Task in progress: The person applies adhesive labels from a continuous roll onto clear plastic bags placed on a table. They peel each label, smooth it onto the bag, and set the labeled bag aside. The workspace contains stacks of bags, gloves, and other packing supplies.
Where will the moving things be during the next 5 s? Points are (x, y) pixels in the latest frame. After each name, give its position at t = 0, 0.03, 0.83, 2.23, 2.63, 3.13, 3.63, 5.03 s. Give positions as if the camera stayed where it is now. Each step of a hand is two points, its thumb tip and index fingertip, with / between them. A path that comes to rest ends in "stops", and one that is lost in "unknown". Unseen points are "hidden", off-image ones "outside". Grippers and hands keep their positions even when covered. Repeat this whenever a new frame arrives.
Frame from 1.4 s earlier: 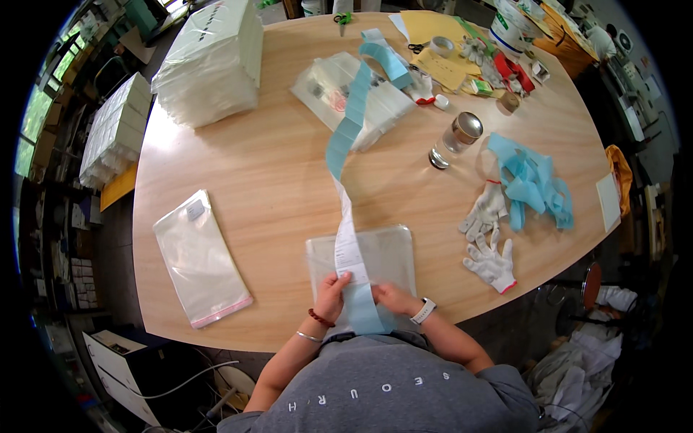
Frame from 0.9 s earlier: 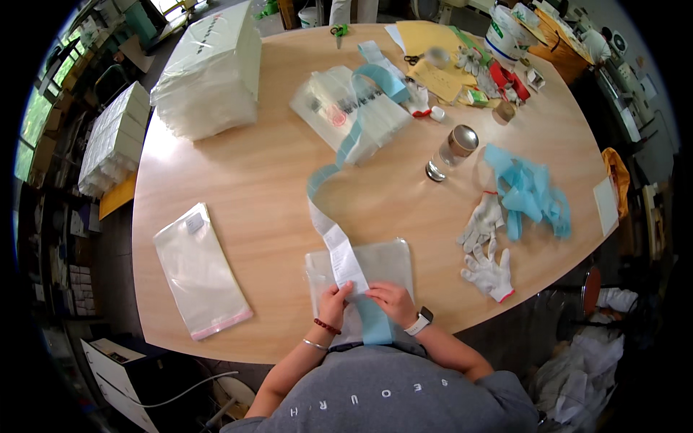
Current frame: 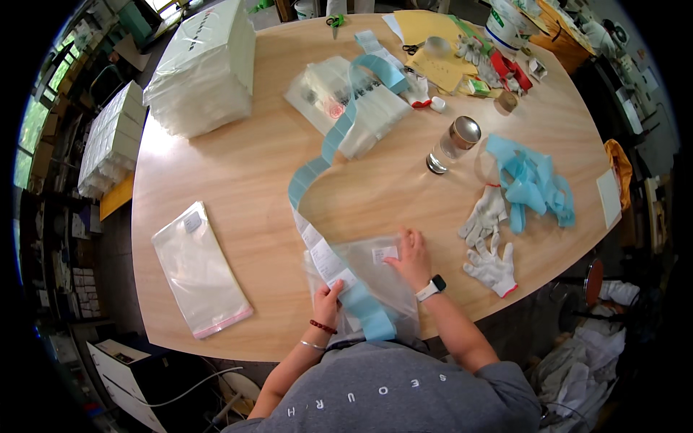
long blue backing strip with white labels: (296, 204) (296, 203) (320, 206) (302, 204) (303, 203) (318, 209) (337, 205) (322, 204)
white adhesive label: hidden hidden (355, 279) (387, 256) (387, 259) hidden hidden hidden
white adhesive label: hidden hidden hidden hidden hidden hidden (356, 286) (380, 262)
clear plastic bag: hidden hidden (371, 263) (374, 280) (371, 280) hidden hidden hidden
clear plastic bag: hidden hidden hidden hidden hidden (369, 267) (369, 267) (372, 281)
left hand: (339, 282)/(344, 280) (339, 282)/(343, 280) (354, 286)/(358, 284) (340, 281)/(345, 279) (338, 284)/(344, 281) (349, 287)/(354, 285) (346, 283)/(351, 283) (338, 285)/(345, 282)
right hand: (393, 245)/(399, 240) (394, 243)/(400, 238) (371, 281)/(368, 275) (399, 243)/(404, 239) (400, 250)/(405, 247) (368, 289)/(366, 282) (372, 299)/(366, 292) (389, 262)/(389, 261)

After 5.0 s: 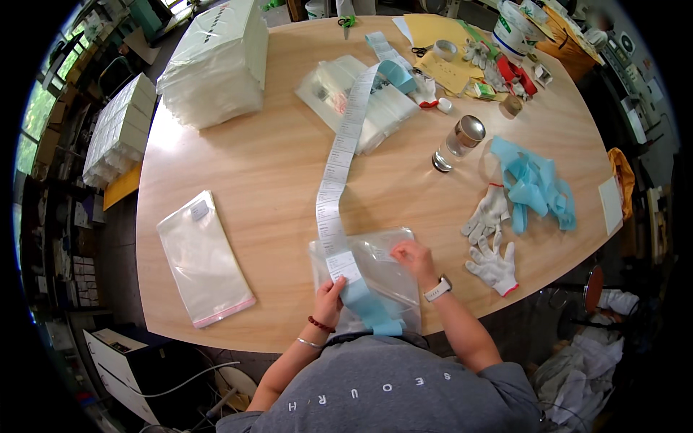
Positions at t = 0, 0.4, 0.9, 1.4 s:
long blue backing strip with white labels: (329, 197) (344, 200) (338, 202) (336, 203)
white adhesive label: hidden (358, 276) (360, 297) (388, 254)
right hand: (392, 256)/(392, 255) (371, 281)/(371, 274) (379, 294)/(372, 290) (397, 248)/(396, 246)

